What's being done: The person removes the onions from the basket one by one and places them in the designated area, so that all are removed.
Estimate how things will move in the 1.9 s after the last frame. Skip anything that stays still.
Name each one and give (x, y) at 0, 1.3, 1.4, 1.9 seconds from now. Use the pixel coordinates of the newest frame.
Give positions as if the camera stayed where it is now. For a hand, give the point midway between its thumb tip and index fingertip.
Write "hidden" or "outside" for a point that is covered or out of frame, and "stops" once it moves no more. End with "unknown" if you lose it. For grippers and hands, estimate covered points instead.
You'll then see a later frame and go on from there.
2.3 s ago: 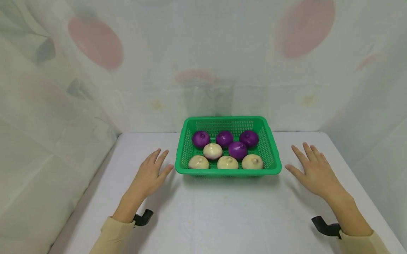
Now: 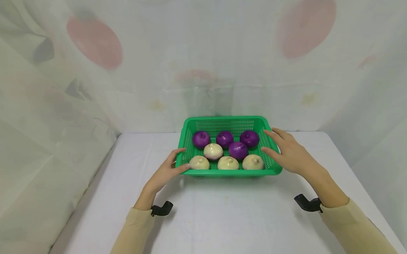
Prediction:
right hand: (261, 141) (237, 140) (236, 142) (231, 145)

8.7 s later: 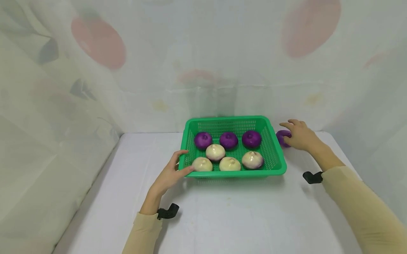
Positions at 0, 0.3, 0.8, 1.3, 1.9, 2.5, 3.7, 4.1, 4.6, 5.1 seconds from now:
right hand: (280, 131) (279, 128) (277, 127) (272, 129) (262, 135) (252, 145) (241, 157) (240, 161) (241, 162) (243, 158)

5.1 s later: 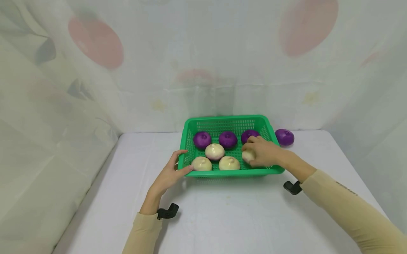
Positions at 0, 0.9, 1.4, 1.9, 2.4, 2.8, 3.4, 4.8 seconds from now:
white onion with purple base: (251, 155) (260, 141) (270, 135) (280, 130) (289, 126) (296, 125) (304, 125) (300, 132)
right hand: (242, 157) (253, 145) (263, 138) (274, 132) (284, 127) (288, 125) (298, 124) (293, 131)

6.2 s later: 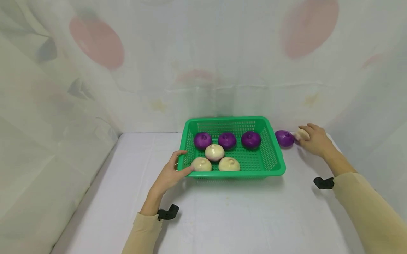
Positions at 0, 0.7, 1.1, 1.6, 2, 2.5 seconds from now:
right hand: (297, 133) (289, 127) (283, 126) (270, 126) (261, 128) (256, 128)

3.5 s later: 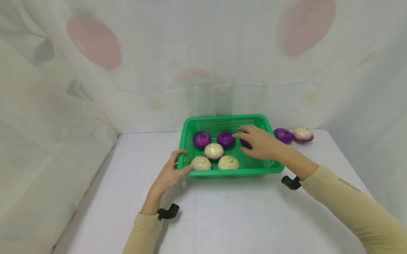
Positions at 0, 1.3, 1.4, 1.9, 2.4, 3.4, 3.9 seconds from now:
right hand: (234, 144) (216, 156) (214, 155) (208, 155) (203, 154) (207, 152) (210, 153)

